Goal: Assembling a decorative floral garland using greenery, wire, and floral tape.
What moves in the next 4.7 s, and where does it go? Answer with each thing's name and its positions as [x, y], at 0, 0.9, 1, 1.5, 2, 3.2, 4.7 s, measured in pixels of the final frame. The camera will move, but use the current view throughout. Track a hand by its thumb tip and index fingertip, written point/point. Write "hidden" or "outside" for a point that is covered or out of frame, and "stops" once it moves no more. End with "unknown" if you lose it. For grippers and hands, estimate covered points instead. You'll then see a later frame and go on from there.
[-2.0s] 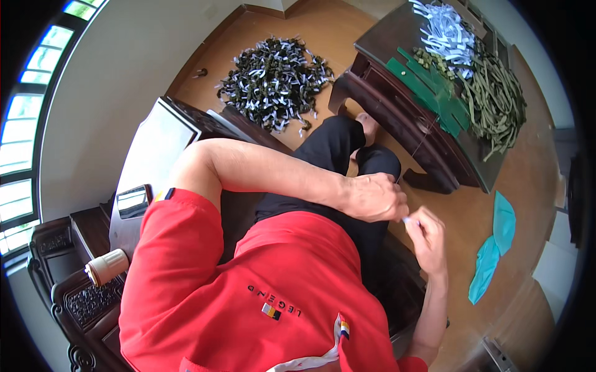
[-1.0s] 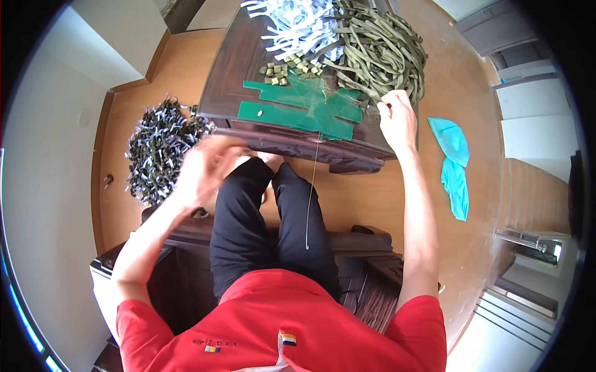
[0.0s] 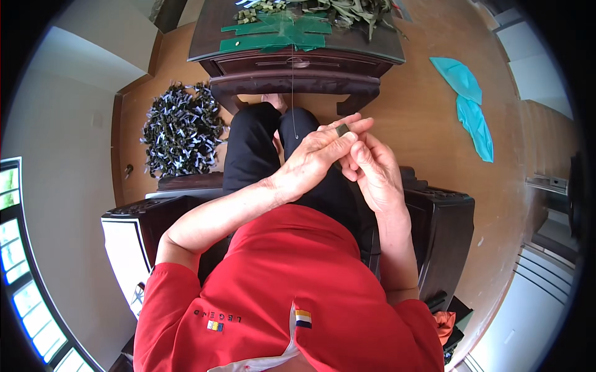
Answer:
long olive green fabric strip: [344, 132] [293, 105] [295, 92] [289, 71] [288, 67] [289, 104] [297, 117]
small olive green ring: hidden hidden hidden [232, 23] [268, 70] [279, 103] [295, 117]
left hand: [354, 136]/[371, 142] [283, 104]/[285, 99] [275, 93]/[277, 89] [231, 28]/[230, 23] [265, 76]/[264, 68] [279, 111]/[280, 100] [284, 117]/[287, 116]
right hand: [358, 144]/[345, 147] [299, 110]/[296, 104] [291, 97]/[288, 93] [291, 75]/[291, 71] [298, 74]/[295, 68] [297, 113]/[295, 106] [300, 130]/[303, 122]

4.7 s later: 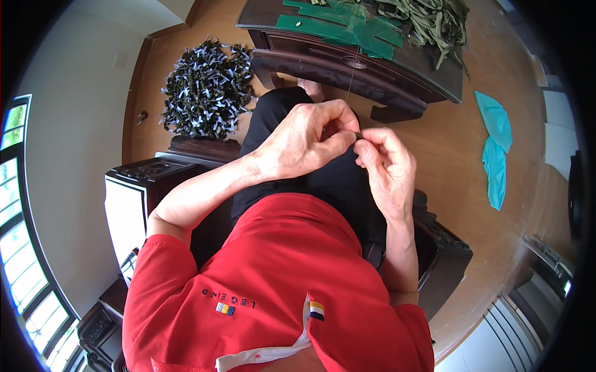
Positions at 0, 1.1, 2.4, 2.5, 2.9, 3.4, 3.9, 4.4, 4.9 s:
long olive green fabric strip: [359, 137] [343, 172] [346, 126] [351, 117] [349, 103] [352, 96] [353, 94] [344, 83] [355, 69]
left hand: [347, 133]/[350, 133] [335, 175]/[337, 171] [352, 96]/[351, 98] [355, 76]/[353, 80] [358, 53]/[355, 56] [356, 102]/[351, 116] [355, 98]/[351, 105] [349, 83]/[347, 98] [359, 103]/[355, 111]
right hand: [357, 151]/[362, 143] [348, 176]/[346, 176] [362, 117]/[355, 120] [367, 123]/[360, 124] [350, 97]/[347, 105] [359, 62]/[353, 71] [354, 97]/[346, 105] [341, 112]/[335, 118] [375, 89]/[371, 92]

